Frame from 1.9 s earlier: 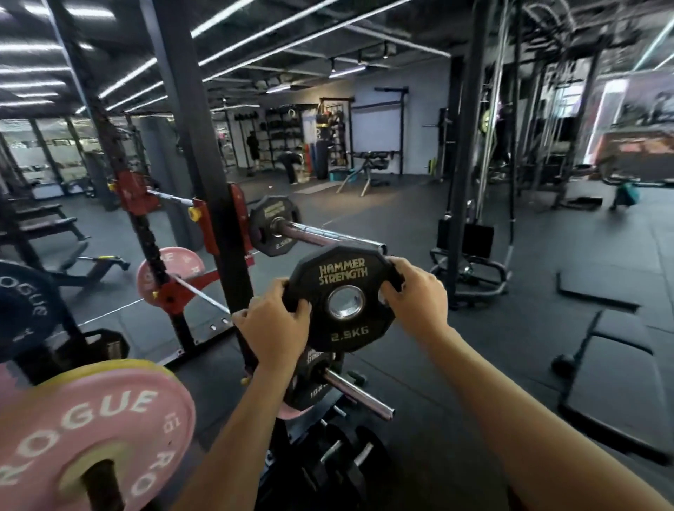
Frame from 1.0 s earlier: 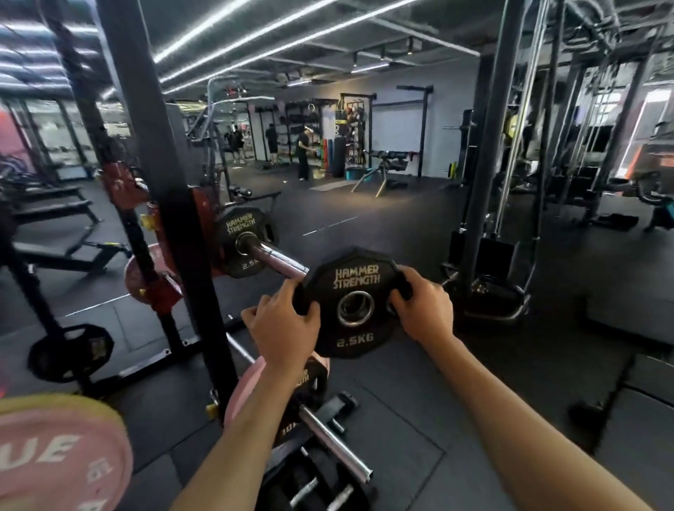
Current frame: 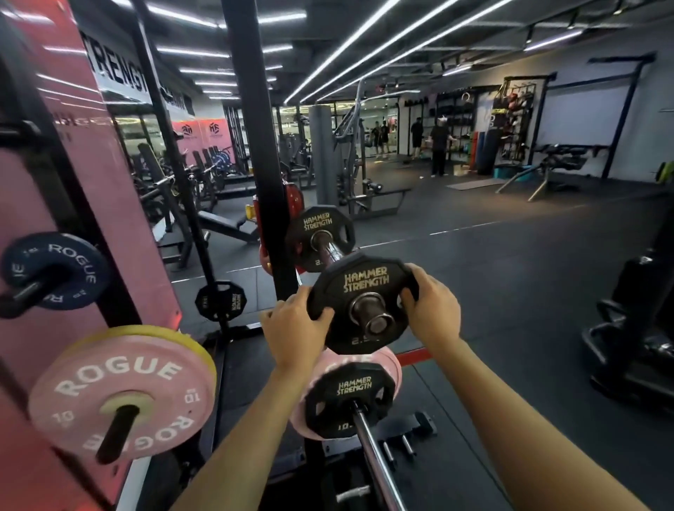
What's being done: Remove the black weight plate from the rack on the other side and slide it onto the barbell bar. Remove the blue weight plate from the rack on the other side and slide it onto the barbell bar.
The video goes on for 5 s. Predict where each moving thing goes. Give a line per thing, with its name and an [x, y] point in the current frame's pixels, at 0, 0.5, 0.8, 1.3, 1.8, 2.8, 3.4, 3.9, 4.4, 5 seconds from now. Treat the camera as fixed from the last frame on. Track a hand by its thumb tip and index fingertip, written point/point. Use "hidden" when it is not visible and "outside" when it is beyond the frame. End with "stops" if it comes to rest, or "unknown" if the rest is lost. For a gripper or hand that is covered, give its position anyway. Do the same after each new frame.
black 2.5 kg Hammer Strength weight plate: [364, 306] [354, 297] [349, 296] [340, 283] [329, 258] [323, 243] [317, 244] stops
left hand: [328, 307]/[314, 298] [329, 309]/[305, 288] [337, 299]/[302, 290] [330, 277]/[295, 272] [311, 248]/[277, 243] [314, 242]/[285, 238] [346, 293]/[315, 295] [360, 318]/[325, 314] [264, 411]/[231, 392] outside
right hand: [408, 287]/[407, 264] [397, 289]/[402, 258] [393, 286]/[406, 259] [371, 269]/[389, 245] [344, 240]/[363, 225] [348, 238]/[366, 223] [396, 273]/[406, 252] [423, 312]/[435, 285] [366, 412]/[390, 368] outside

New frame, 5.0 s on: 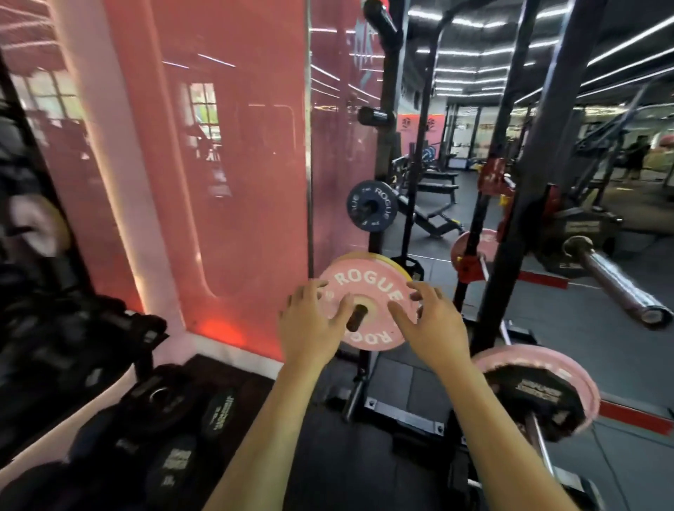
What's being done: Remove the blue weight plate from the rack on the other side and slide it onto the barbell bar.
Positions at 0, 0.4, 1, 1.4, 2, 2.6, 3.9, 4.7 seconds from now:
blue Rogue weight plate: [372, 205] [372, 205] [372, 205] [372, 205] [372, 205] [371, 204] [358, 230] [579, 319]
left hand: [344, 295]/[323, 287] [293, 290]/[273, 282] [338, 231]/[323, 226] [348, 221]/[336, 219] [345, 199]/[336, 200] [359, 195]/[352, 200] [345, 216]/[336, 222] [557, 286]/[539, 286]
right hand: [387, 304]/[404, 285] [333, 295]/[346, 277] [362, 232]/[372, 223] [379, 230]/[389, 223] [379, 212]/[389, 208] [386, 199]/[396, 202] [377, 225]/[389, 229] [640, 328]/[669, 344]

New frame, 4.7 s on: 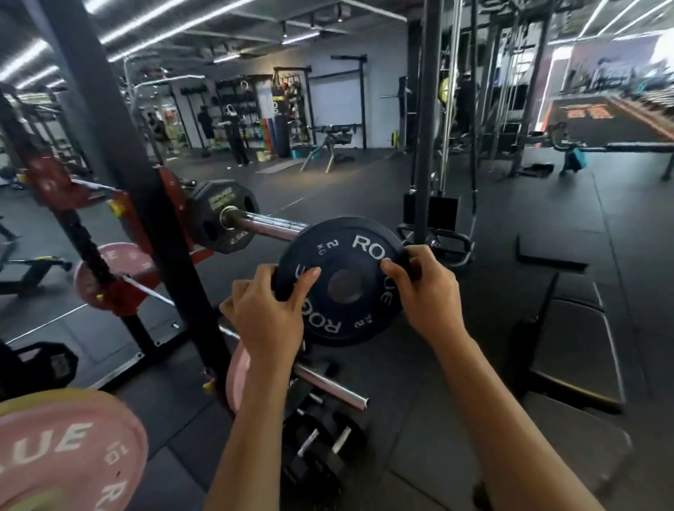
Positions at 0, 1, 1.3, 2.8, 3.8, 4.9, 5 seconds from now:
blue Rogue weight plate: [343, 283] [339, 238] [334, 243] [246, 226] [230, 219] stops
left hand: [313, 270]/[286, 280] [335, 222]/[310, 241] [333, 230]/[311, 247] [239, 211]/[209, 224] [229, 217]/[199, 230] [348, 244]/[324, 245] [351, 250]/[327, 251]
right hand: [387, 259]/[400, 256] [368, 212]/[370, 208] [362, 215]/[361, 213] [268, 204]/[273, 204] [262, 205]/[270, 199] [368, 228]/[366, 219] [371, 233]/[369, 222]

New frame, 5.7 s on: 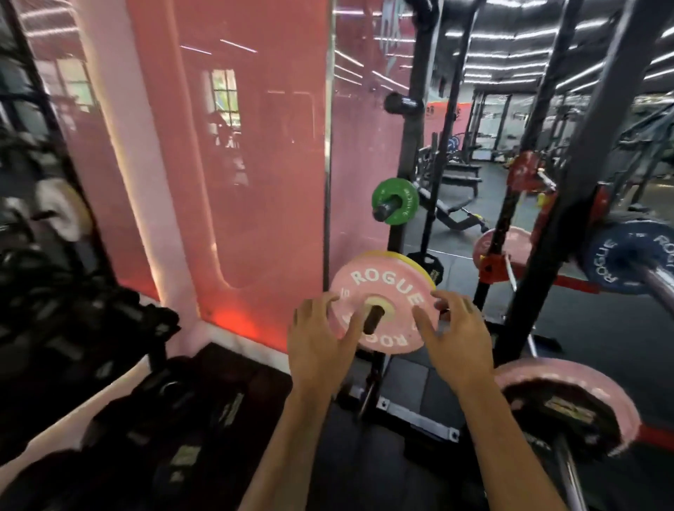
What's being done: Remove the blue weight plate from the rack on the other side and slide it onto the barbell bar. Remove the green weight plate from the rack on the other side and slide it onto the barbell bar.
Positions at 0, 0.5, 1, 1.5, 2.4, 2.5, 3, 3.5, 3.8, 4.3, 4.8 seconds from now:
green Rogue weight plate: [395, 201] [395, 201] [395, 201] [395, 201] [392, 206] [390, 208] [380, 229] [416, 245] [454, 268] [631, 335] outside
left hand: [355, 310]/[335, 297] [333, 269]/[318, 261] [350, 221]/[339, 216] [366, 199]/[359, 194] [378, 197]/[372, 198] [376, 199]/[369, 200] [364, 219]/[356, 222] [396, 231]/[390, 229] [435, 251]/[428, 249] [602, 309]/[581, 298] outside
right hand: [411, 310]/[426, 294] [376, 265]/[389, 254] [391, 223]/[402, 216] [400, 201]/[409, 198] [403, 199]/[413, 199] [402, 200]/[411, 200] [396, 220]/[408, 219] [438, 239]/[452, 241] [483, 266]/[503, 270] outside outside

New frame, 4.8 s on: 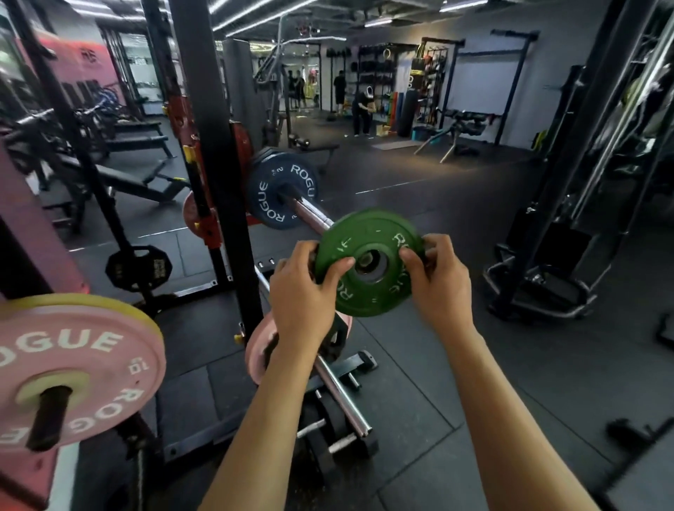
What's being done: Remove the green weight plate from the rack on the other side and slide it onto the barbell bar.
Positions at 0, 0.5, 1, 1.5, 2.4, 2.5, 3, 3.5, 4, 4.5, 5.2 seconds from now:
green Rogue weight plate: [370, 263] [365, 256] [351, 246] [324, 224] [291, 198] stops
left hand: [353, 254]/[327, 252] [352, 253]/[329, 253] [340, 241]/[315, 243] [312, 216]/[289, 221] [281, 194]/[237, 195] [278, 190]/[235, 194] [282, 200]/[248, 204] [309, 222]/[281, 227] [301, 238]/[274, 240] [344, 273]/[316, 261] [384, 395]/[335, 363]
right hand: [405, 249]/[420, 242] [395, 246]/[405, 238] [378, 233]/[386, 225] [348, 211]/[357, 208] [310, 183]/[324, 182] [307, 182]/[322, 181] [315, 191]/[329, 182] [340, 217]/[346, 205] [350, 238]/[354, 223] [417, 265]/[430, 250] [484, 379]/[501, 337]

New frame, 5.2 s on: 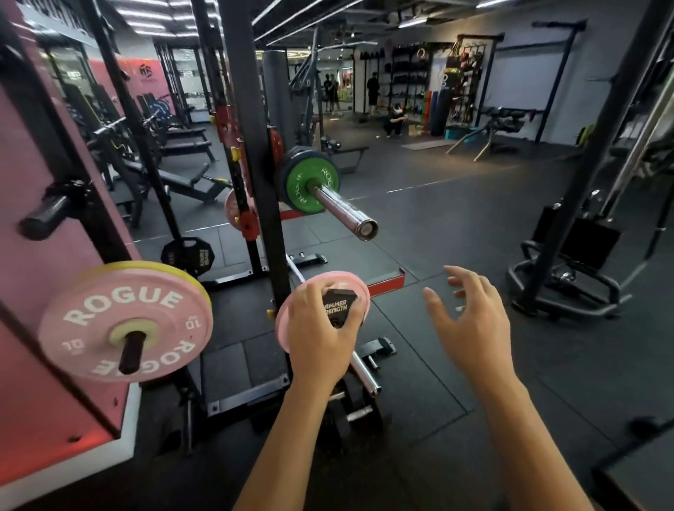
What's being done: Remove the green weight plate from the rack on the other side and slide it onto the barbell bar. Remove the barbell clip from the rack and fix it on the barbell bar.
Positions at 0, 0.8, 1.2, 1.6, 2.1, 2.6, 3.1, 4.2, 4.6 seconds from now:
black barbell clip: [68, 197] [68, 197] [68, 197] [68, 197] [68, 197] [71, 198] [67, 208] [18, 292] [129, 290]
left hand: [358, 297]/[330, 281] outside outside outside [28, 212]/[9, 202] [33, 194]/[40, 185] [41, 226]/[33, 196] outside [115, 313]/[81, 261]
right hand: [425, 291]/[442, 267] outside/[25, 276] [28, 273]/[45, 247] [73, 221]/[87, 205] [82, 210]/[93, 194] [80, 216]/[84, 192] [71, 225]/[72, 197] [12, 327]/outside [109, 324]/[122, 258]

